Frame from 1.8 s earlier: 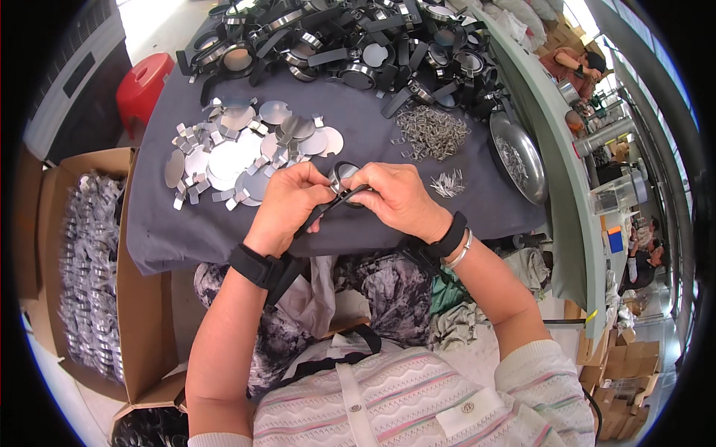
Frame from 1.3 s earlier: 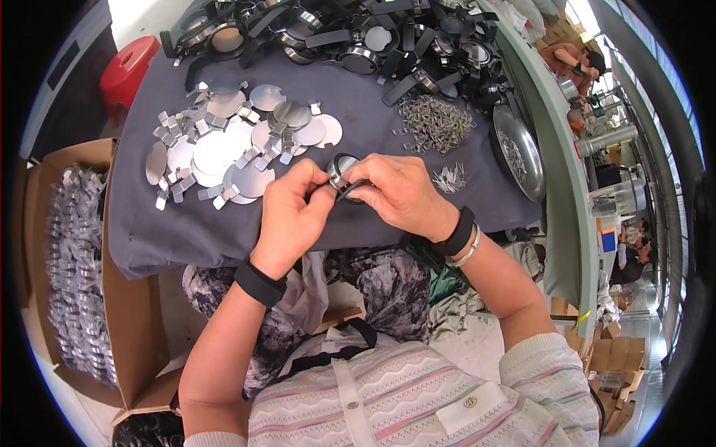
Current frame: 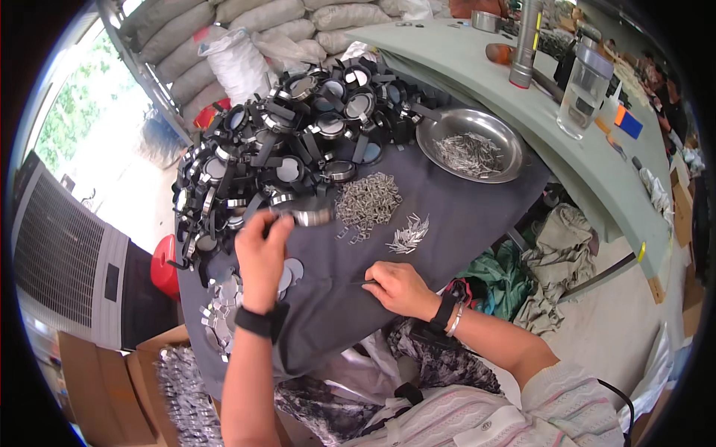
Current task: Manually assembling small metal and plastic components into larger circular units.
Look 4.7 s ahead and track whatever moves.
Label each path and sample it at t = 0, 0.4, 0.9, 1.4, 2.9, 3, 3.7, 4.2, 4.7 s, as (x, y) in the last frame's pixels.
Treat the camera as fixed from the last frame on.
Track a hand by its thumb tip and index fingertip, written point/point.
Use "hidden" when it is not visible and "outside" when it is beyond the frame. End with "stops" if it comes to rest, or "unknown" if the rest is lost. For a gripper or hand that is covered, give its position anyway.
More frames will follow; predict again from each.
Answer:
black and steel ring with handle: hidden hidden hidden hidden outside outside (272, 363) (305, 284) (310, 288)
flat black plastic strip: (365, 283) (365, 282) (370, 272) (372, 264) (362, 267) (360, 270) hidden hidden (358, 271)
left hand: (293, 221)/(290, 223) (299, 173)/(289, 155) outside outside outside outside (268, 338)/(259, 322) (309, 306)/(298, 288) (318, 309)/(306, 287)
right hand: (371, 286)/(376, 278) (368, 286)/(374, 280) (375, 276)/(380, 272) (377, 268)/(383, 264) (362, 275)/(358, 266) (360, 282)/(355, 273) (332, 348)/(334, 338) (321, 308)/(327, 306) (325, 321)/(333, 315)

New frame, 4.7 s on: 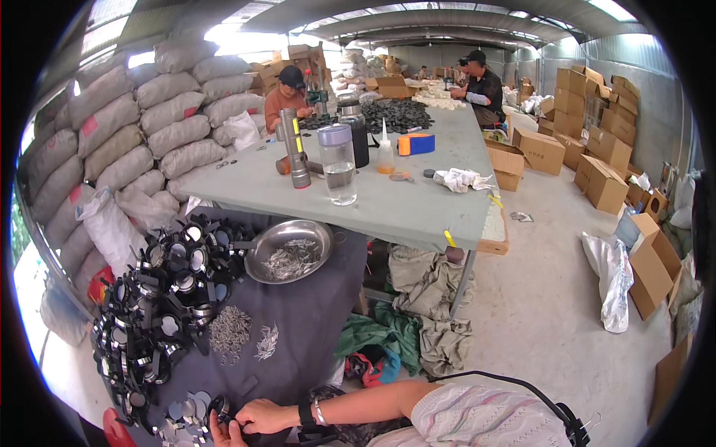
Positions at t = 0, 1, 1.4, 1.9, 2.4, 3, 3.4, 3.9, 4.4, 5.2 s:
black and steel ring with handle: (220, 410) (233, 405) (221, 413) (218, 414) (217, 414) (225, 407) (235, 416) (235, 411) (229, 411) (219, 410)
round metal lid with tab: (204, 402) (204, 402) (204, 402) (204, 402) (204, 402) (204, 402) (204, 402) (195, 394) (212, 395) (247, 395)
left hand: (234, 423)/(218, 411) (244, 417)/(224, 406) (237, 425)/(218, 415) (233, 425)/(218, 416) (233, 425)/(218, 416) (244, 415)/(225, 406) (246, 418)/(223, 411) (246, 415)/(223, 407) (238, 419)/(222, 412) (227, 419)/(211, 410)
right hand: (247, 432)/(250, 425) (245, 398)/(247, 400) (254, 402)/(258, 398) (252, 405)/(259, 399) (252, 405)/(258, 400) (244, 388)/(250, 387) (194, 398)/(197, 386) (189, 385)/(193, 380) (181, 404)/(178, 397) (263, 417)/(262, 411)

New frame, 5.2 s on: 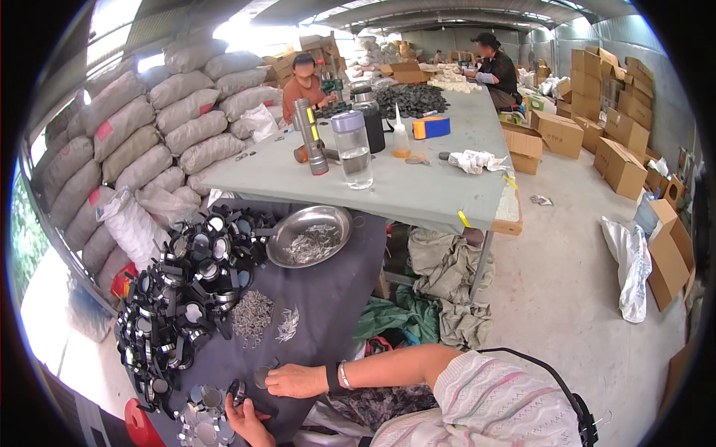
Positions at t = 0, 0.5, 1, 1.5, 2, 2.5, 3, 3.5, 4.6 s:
round metal lid with tab: (263, 377) (223, 381) (224, 394) (223, 398) hidden hidden hidden (224, 395) (229, 390)
right hand: (279, 399)/(278, 393) (243, 371)/(243, 369) (242, 389)/(238, 388) (248, 395)/(242, 393) (246, 367)/(243, 364) (242, 351)/(242, 350) (248, 356)/(246, 355) (246, 388)/(245, 386) (266, 336)/(266, 334)

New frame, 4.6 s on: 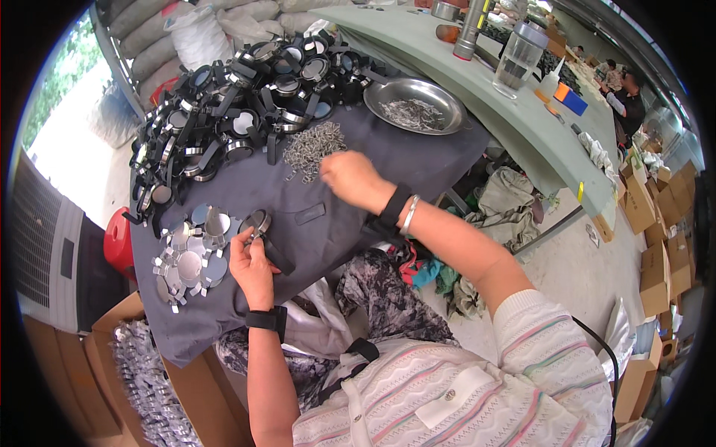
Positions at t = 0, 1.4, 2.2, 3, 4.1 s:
right hand: (324, 178)/(326, 176) (347, 167)/(346, 164) (346, 160)/(343, 155) (269, 231)/(265, 233) (303, 217)/(303, 208)

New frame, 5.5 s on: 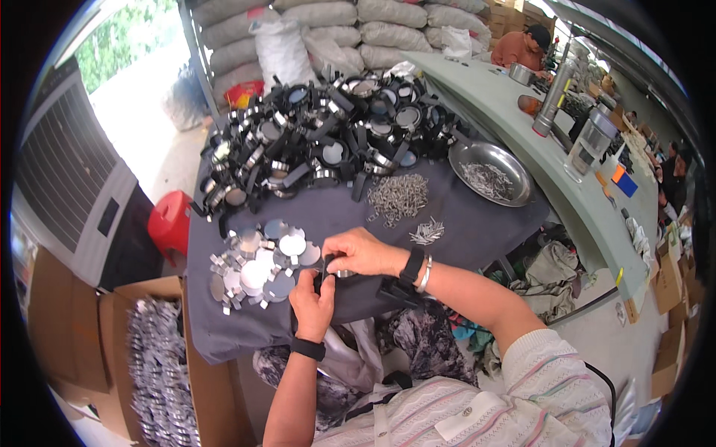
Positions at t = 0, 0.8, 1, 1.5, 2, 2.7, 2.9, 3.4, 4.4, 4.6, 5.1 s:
black and steel ring with handle: (336, 267) hidden hidden hidden hidden (223, 331) (260, 269) (303, 263) (337, 255) (348, 252) (338, 255)
flat black plastic strip: (331, 259) (386, 264) (377, 262) (384, 243) hidden hidden hidden hidden hidden hidden hidden
round metal lid with tab: (309, 255) (309, 255) (309, 255) (309, 255) (309, 255) (297, 237) (292, 234) (330, 226) (366, 259) (368, 252) (341, 246)
left hand: (330, 279)/(319, 278) (332, 167)/(317, 152) (221, 303)/(218, 290) outside outside (211, 328)/(218, 335) (251, 265)/(245, 279) (311, 277)/(304, 260) (336, 268)/(332, 259) (356, 274)/(341, 252) (357, 273)/(325, 245)
right hand: (332, 269)/(331, 258) (381, 271)/(386, 265) (378, 263)/(383, 259) (392, 238)/(388, 231) (396, 238)/(394, 228) (302, 260)/(302, 255) (297, 254)/(297, 254) (337, 223)/(340, 224) (381, 268)/(381, 264) (381, 258)/(384, 255) (357, 252)/(359, 249)

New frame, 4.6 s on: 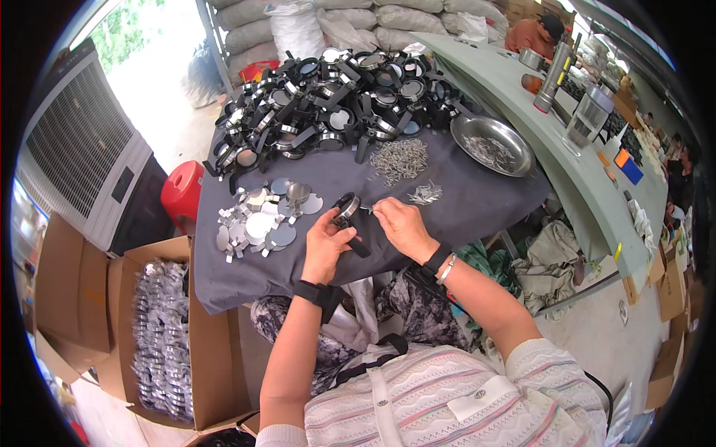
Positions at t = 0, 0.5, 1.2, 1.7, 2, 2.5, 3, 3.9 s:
round metal lid with tab: (366, 208) (340, 200) (337, 204) stops
left hand: (353, 228)/(341, 210) (355, 229)/(327, 203) (359, 230)/(335, 203) (358, 231)/(338, 207) (359, 232)/(338, 205) (348, 228)/(340, 208) (333, 221)/(336, 212) (334, 221)/(336, 213)
right hand: (378, 214)/(381, 211) (354, 206)/(356, 203) (351, 215)/(349, 209) (349, 214)/(347, 208) (349, 212)/(347, 207) (349, 224)/(346, 217) (372, 183)/(373, 180) (387, 178)/(386, 176)

